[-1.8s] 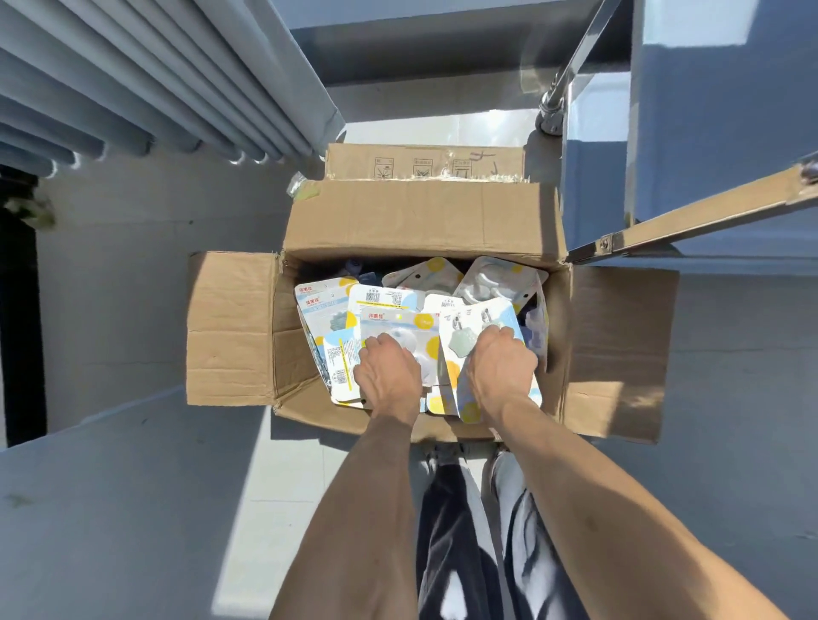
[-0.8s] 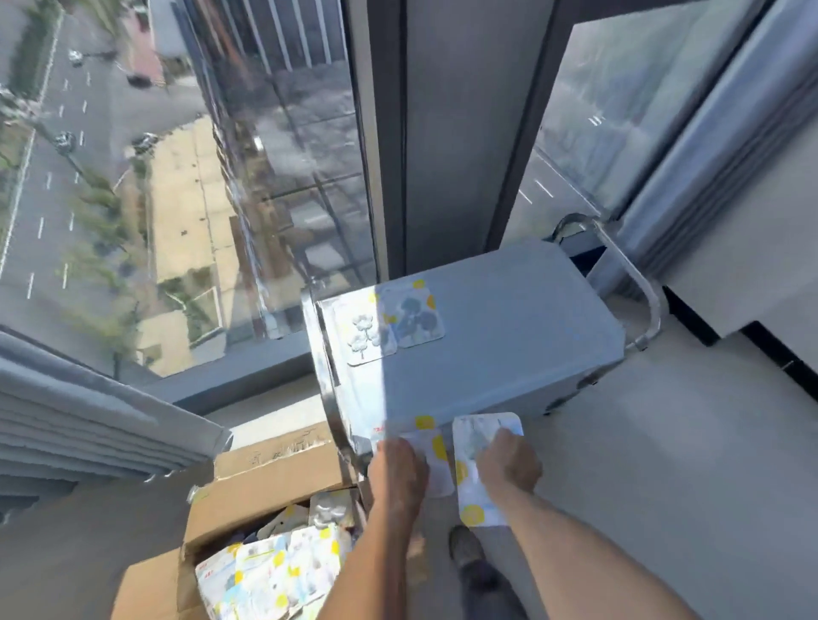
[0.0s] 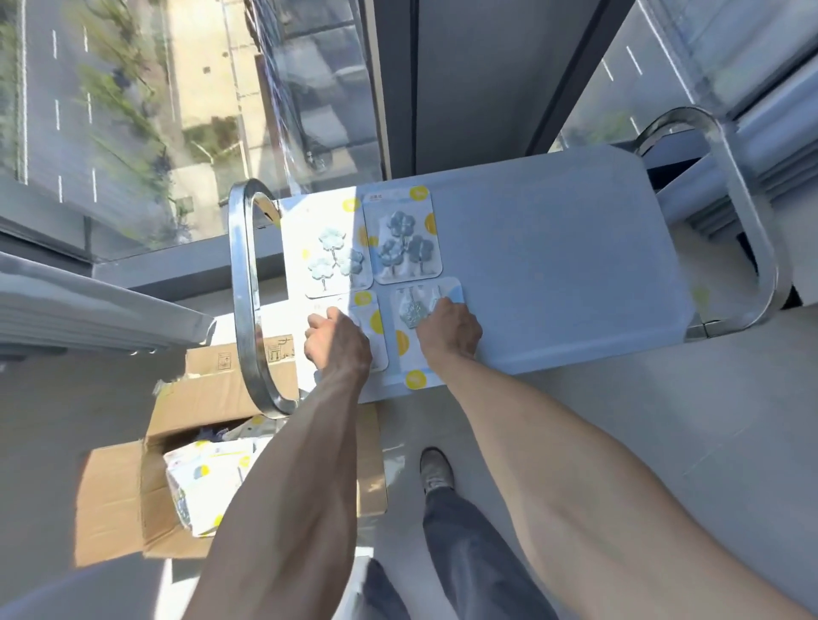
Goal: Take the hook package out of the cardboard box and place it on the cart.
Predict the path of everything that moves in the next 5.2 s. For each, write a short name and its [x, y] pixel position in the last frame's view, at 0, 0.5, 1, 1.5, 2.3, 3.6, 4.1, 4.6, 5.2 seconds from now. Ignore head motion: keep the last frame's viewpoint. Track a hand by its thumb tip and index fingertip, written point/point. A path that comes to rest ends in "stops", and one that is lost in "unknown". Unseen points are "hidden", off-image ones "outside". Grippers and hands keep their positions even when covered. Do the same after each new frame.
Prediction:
white hook package: hidden hidden [262, 469] [262, 469] [239, 476] [243, 478] [220, 491] [313, 463] [358, 335]
white oval hook package: hidden hidden hidden [257, 484] [269, 486] [254, 488] [256, 503] [351, 518] [432, 324]
left hand: [347, 330]/[333, 325] [339, 393]/[339, 390] [211, 520]/[199, 502] [199, 507]/[202, 499] [203, 471]/[201, 467] [212, 481]/[209, 480] [174, 493]/[175, 495] [253, 494]/[251, 486] [353, 322]/[342, 325]
right hand: [440, 318]/[441, 315] [423, 369]/[432, 356] [291, 511]/[304, 500] [256, 486]/[262, 474] [271, 491]/[279, 491] [267, 496]/[264, 484] [255, 506]/[268, 496] [343, 498]/[357, 510] [441, 326]/[447, 320]

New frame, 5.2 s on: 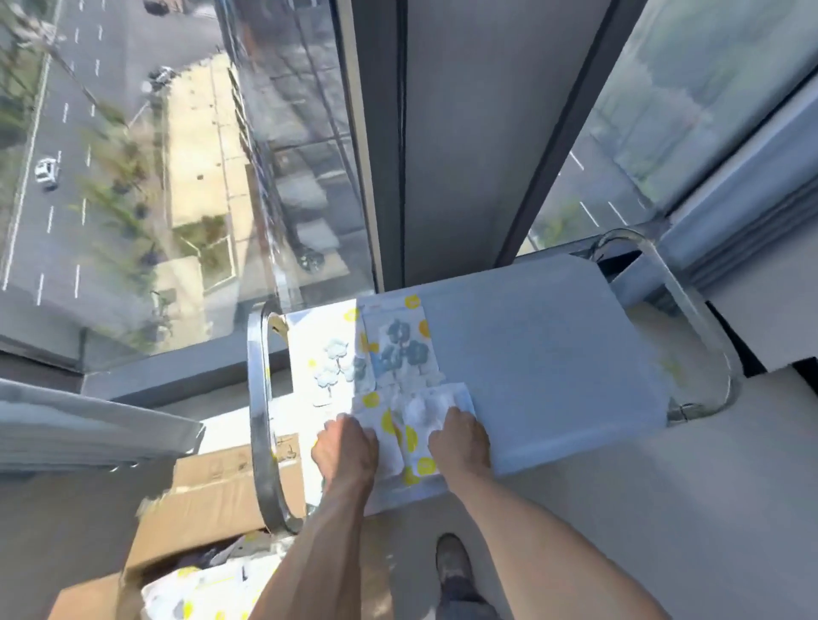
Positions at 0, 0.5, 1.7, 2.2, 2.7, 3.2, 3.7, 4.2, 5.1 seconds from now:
white hook package: hidden hidden hidden hidden [224, 616] outside [182, 619] [49, 574] [323, 333]
white round hook package: hidden hidden outside outside outside outside [246, 591] outside [399, 338]
white and yellow hook package: hidden hidden outside [203, 619] [181, 602] stops
left hand: [363, 431]/[351, 434] [354, 439]/[337, 434] outside outside outside outside outside [59, 563]/[64, 591] [328, 343]/[327, 352]
right hand: [446, 429]/[450, 422] [436, 429]/[443, 422] outside/[258, 616] [265, 618]/[265, 612] outside outside [244, 596]/[241, 585] outside/[261, 610] [403, 329]/[402, 320]

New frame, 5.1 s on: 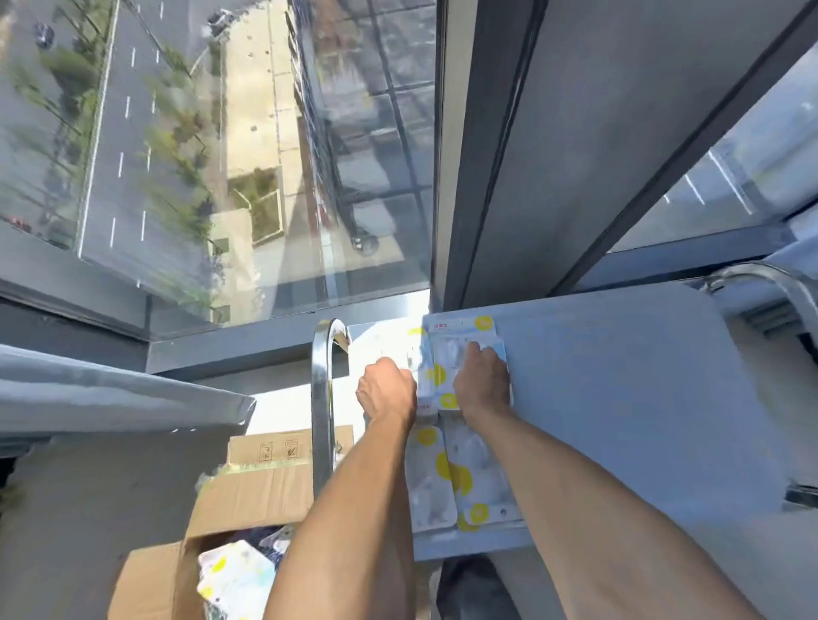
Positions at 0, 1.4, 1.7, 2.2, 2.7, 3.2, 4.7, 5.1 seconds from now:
white hook package: [319, 568] [319, 568] [319, 568] [315, 579] [278, 578] [276, 594] [195, 595] [85, 576]
blue flower hook package: hidden outside outside outside [321, 571] outside outside outside
left hand: [392, 375]/[389, 382] [138, 616]/[135, 585] outside/[177, 616] [271, 595]/[270, 589] [244, 587]/[251, 577] outside/[264, 612] outside outside
right hand: [475, 367]/[473, 354] [277, 546]/[292, 527] [279, 546]/[276, 509] [325, 600]/[339, 576] [325, 588]/[335, 562] outside/[315, 616] outside outside

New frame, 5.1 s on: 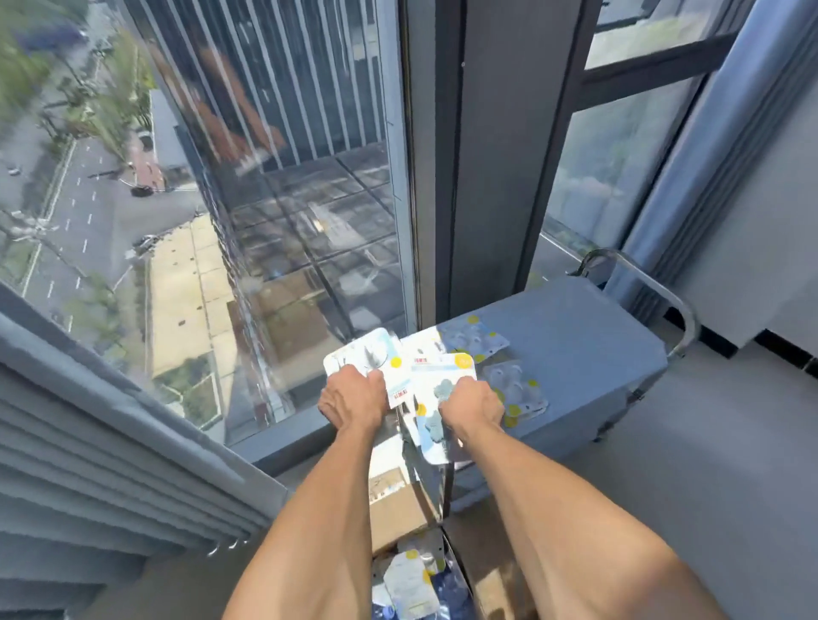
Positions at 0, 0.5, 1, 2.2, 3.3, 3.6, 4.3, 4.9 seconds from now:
white hook package: [367, 368] [550, 372] stops
blue flower hook package: [444, 407] [593, 360] [598, 358] [590, 360] stops
green hexagon hook package: hidden hidden hidden [448, 534] [391, 583] [391, 598] outside outside
left hand: [368, 377]/[365, 391] [552, 368]/[544, 376] [559, 364]/[555, 371] [508, 470]/[502, 477] outside outside/[307, 616] outside outside
right hand: [453, 403]/[458, 397] [600, 351]/[597, 354] [604, 352]/[604, 351] [547, 462]/[546, 454] [402, 582]/[393, 563] [399, 598]/[388, 575] outside outside

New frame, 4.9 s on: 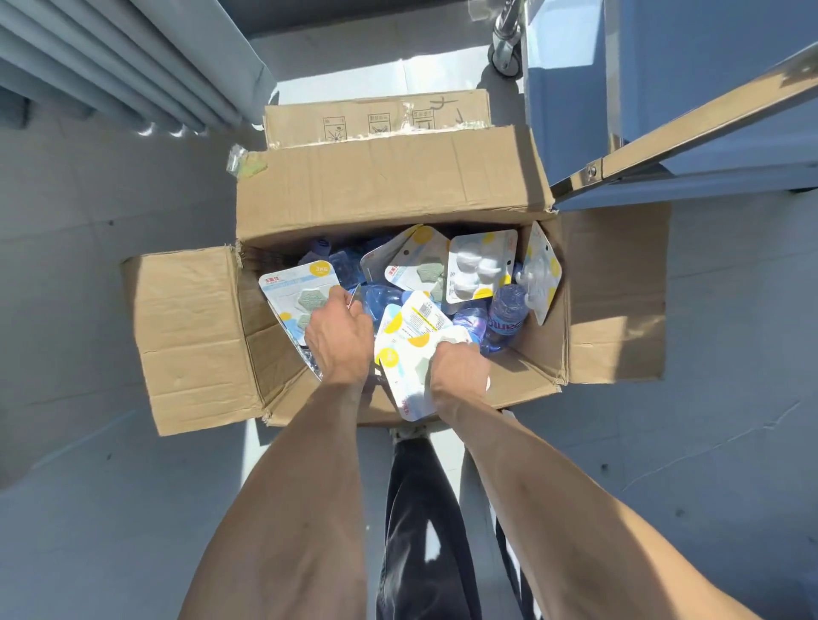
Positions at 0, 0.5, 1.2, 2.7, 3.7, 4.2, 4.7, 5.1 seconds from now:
blue round hook package: [351, 307] [399, 300] [412, 312] hidden outside outside outside outside
green hexagon hook package: [424, 371] [484, 331] [488, 323] hidden outside outside outside outside
left hand: [350, 302]/[346, 307] [373, 317]/[351, 297] [412, 303]/[407, 293] unknown
right hand: [451, 355]/[445, 349] [490, 346]/[500, 334] [499, 339]/[502, 328] unknown

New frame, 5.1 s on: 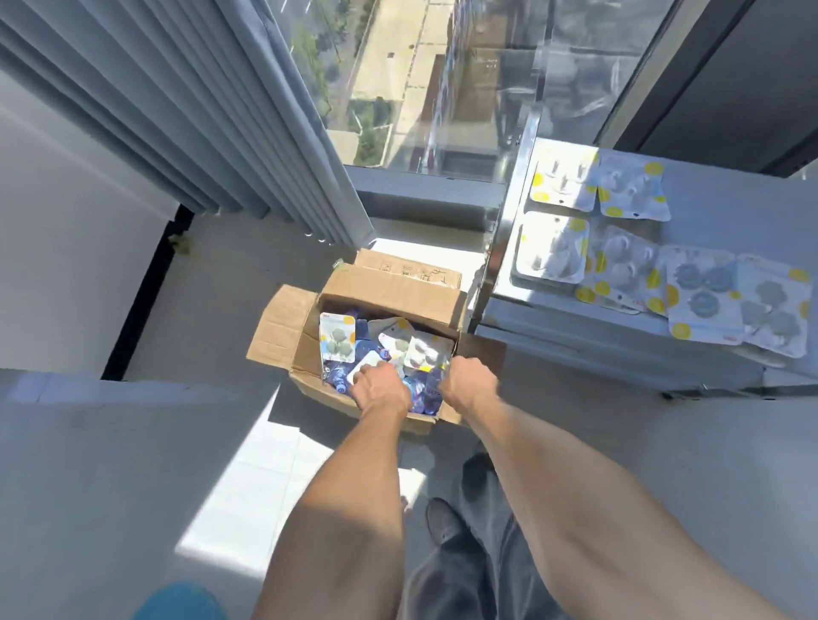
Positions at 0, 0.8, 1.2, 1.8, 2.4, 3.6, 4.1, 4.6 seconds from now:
white and yellow hook package: [383, 380] [383, 380] [394, 379] [402, 395] [403, 384] [413, 383] [423, 369] [550, 384]
white and yellow hook package: [368, 371] [368, 371] [371, 373] [377, 382] [380, 367] [373, 357] [377, 327] [505, 298]
left hand: [391, 386]/[380, 373] [356, 353]/[351, 350] [355, 365]/[357, 368] [370, 387]/[374, 390] [373, 363]/[368, 370] [366, 356]/[364, 359] [369, 326]/[370, 327] [503, 292]/[490, 298]
right hand: [453, 376]/[454, 373] [386, 370]/[395, 378] [387, 379]/[397, 377] [396, 390]/[402, 386] [400, 385]/[405, 380] [406, 376]/[413, 374] [419, 364]/[425, 361] [580, 366]/[571, 379]

